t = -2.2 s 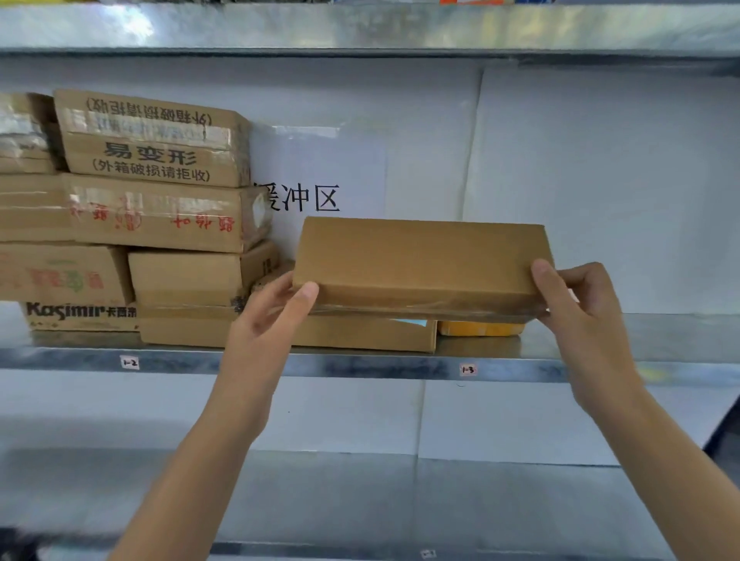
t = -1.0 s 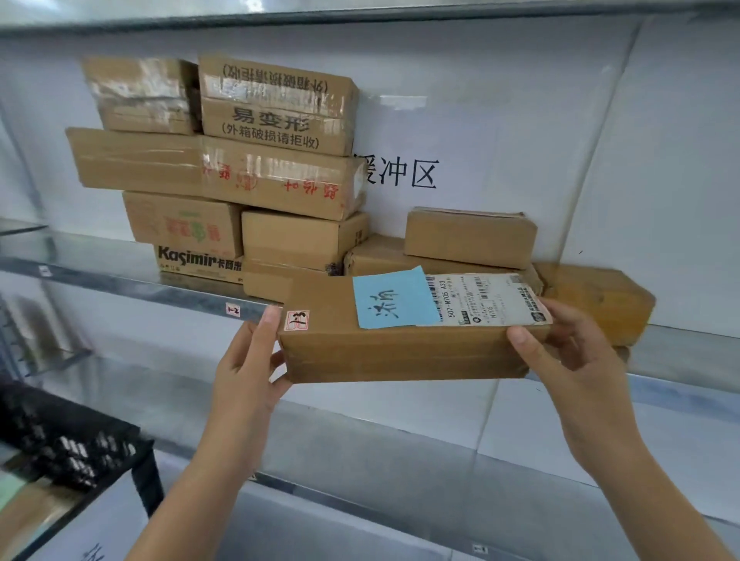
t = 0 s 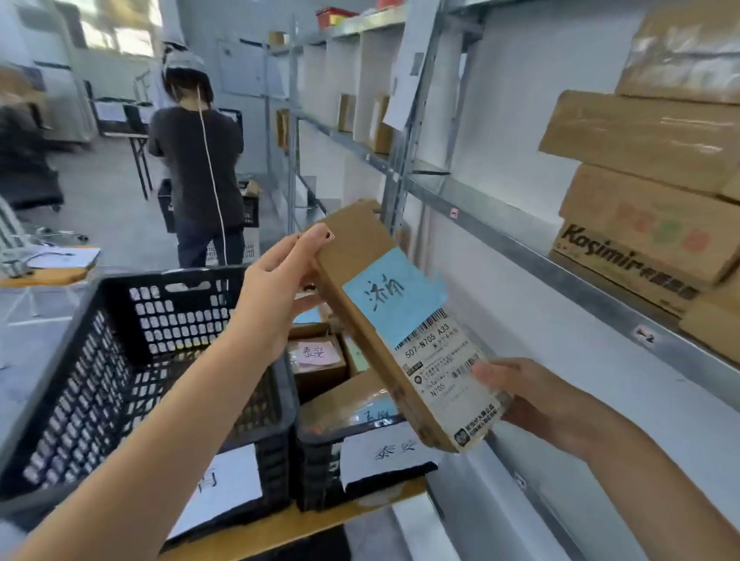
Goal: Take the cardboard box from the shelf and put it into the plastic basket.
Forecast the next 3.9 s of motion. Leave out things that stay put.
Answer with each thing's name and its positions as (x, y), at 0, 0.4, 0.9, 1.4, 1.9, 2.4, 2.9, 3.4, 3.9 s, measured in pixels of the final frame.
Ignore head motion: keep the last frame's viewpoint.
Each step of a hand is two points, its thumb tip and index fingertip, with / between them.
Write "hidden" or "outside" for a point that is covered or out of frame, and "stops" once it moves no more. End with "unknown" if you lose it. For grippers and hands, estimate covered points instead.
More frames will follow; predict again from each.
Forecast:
long cardboard box with blue note: (405, 330) (211, 310) (157, 348) (139, 369) stops
left hand: (325, 231)/(335, 240) (152, 232)/(173, 237) (126, 320)/(133, 311) (117, 316)/(115, 298) (140, 319)/(143, 298) (244, 280)/(245, 250) (491, 320)/(490, 268) outside outside
right hand: (464, 370)/(443, 373) (227, 342)/(235, 343) (160, 362)/(169, 376) (136, 398)/(156, 395) (187, 341)/(197, 332) (291, 290)/(298, 262) (553, 335)/(577, 290) unknown

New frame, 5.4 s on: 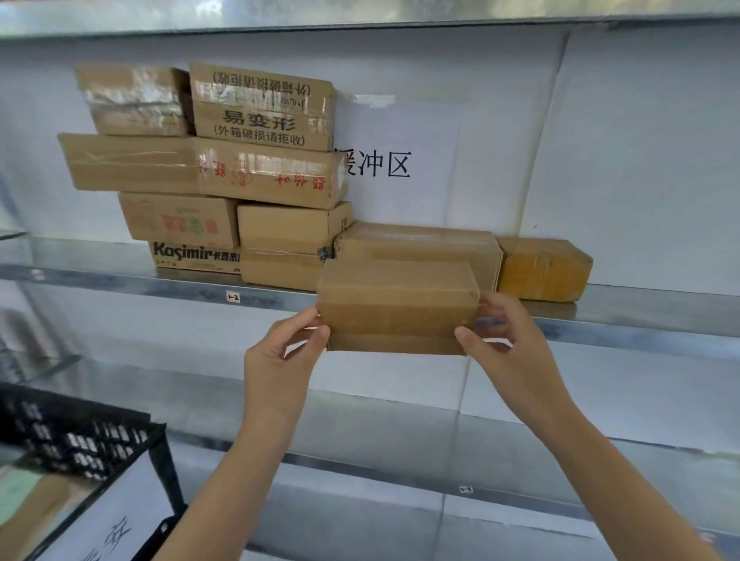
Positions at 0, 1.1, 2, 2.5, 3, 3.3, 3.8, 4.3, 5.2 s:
small brown box with yellow note: (398, 307) (285, 369) (12, 432) outside outside outside outside stops
left hand: (323, 329)/(323, 307) (179, 406)/(183, 419) outside outside outside outside outside outside (413, 287)/(410, 252)
right hand: (457, 322)/(474, 292) (324, 356)/(335, 348) outside outside outside outside outside (35, 347)/(46, 316) (437, 289)/(438, 251)

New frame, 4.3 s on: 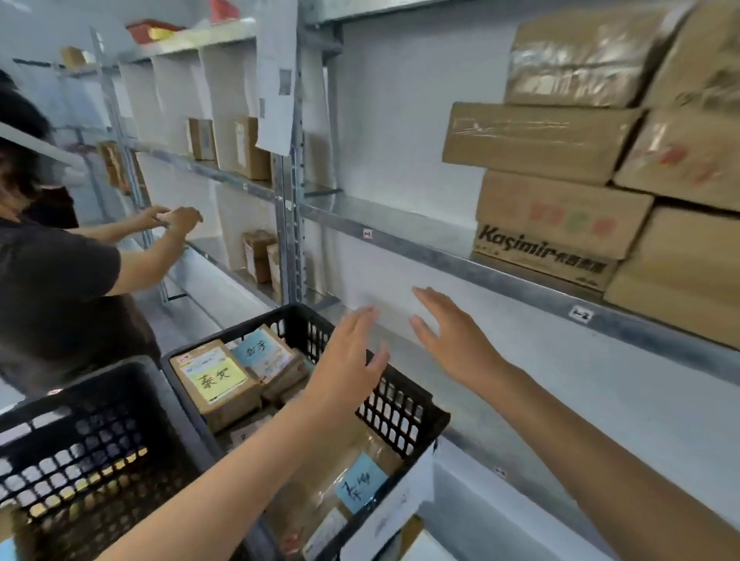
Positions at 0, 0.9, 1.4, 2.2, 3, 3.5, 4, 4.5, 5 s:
small orange-taped box with yellow note: hidden outside outside hidden outside outside outside (610, 490) (375, 393)
left hand: (384, 340)/(378, 306) outside outside outside outside outside outside (562, 518)/(497, 500) (371, 438)/(340, 424)
right hand: (411, 316)/(413, 286) outside outside unknown

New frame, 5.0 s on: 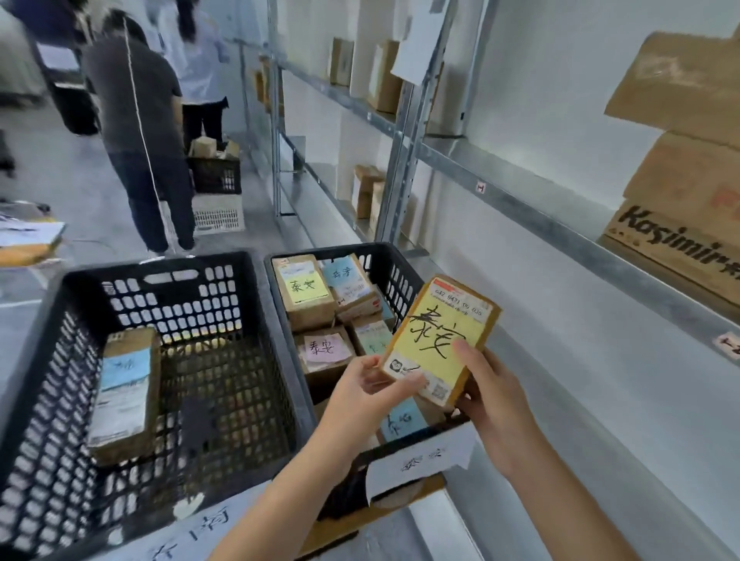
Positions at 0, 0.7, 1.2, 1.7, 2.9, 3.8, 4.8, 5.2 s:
small orange-taped box with yellow note: (441, 340) (345, 353) (333, 348) (339, 339) hidden hidden hidden hidden
left hand: (424, 379)/(397, 358) (286, 308)/(296, 297) (297, 299)/(304, 287) (335, 317)/(339, 299) outside outside unknown
right hand: (452, 347)/(445, 336) (345, 332)/(348, 342) (320, 334)/(330, 353) (367, 342)/(364, 346) outside unknown

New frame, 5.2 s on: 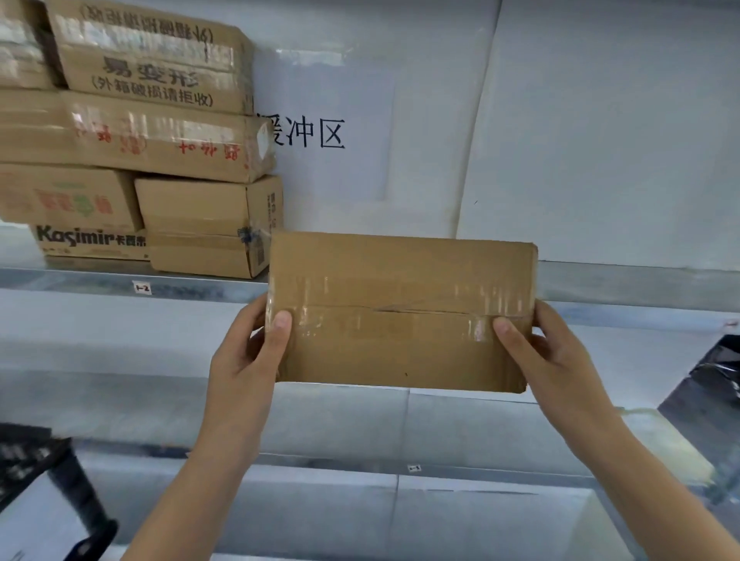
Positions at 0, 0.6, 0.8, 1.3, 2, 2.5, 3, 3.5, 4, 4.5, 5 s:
large cardboard box with blue note, marked 7786: (401, 311) (325, 304) (312, 361) (261, 401) (6, 480) outside outside outside outside stops
left hand: (282, 313)/(287, 291) (164, 356)/(191, 342) (156, 391)/(178, 398) (144, 430)/(157, 433) outside outside outside outside outside outside (99, 173)/(87, 123)
right hand: (506, 319)/(499, 299) (493, 304)/(444, 312) (444, 322)/(414, 341) (359, 381)/(367, 362) (105, 436)/(115, 437) outside outside outside outside (31, 317)/(55, 283) (99, 142)/(123, 98)

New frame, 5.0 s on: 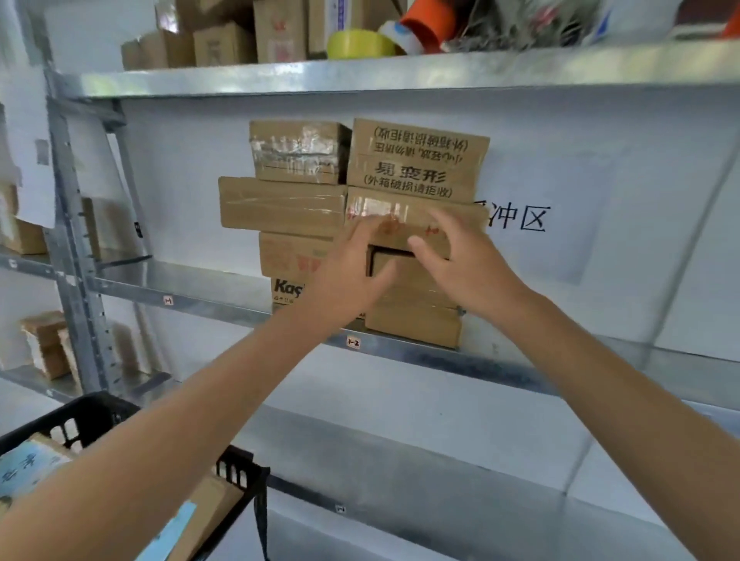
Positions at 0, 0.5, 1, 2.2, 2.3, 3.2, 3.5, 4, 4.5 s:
printed cardboard box with green note: (416, 161) (419, 160) (446, 138) (9, 416) outside outside outside outside outside
left hand: (398, 256)/(390, 217) (382, 180)/(366, 154) (388, 165)/(381, 129) outside outside unknown
right hand: (411, 234)/(421, 198) (462, 166)/(472, 158) (493, 146)/(492, 139) (115, 377)/(127, 357) (40, 420)/(54, 394) outside outside outside outside

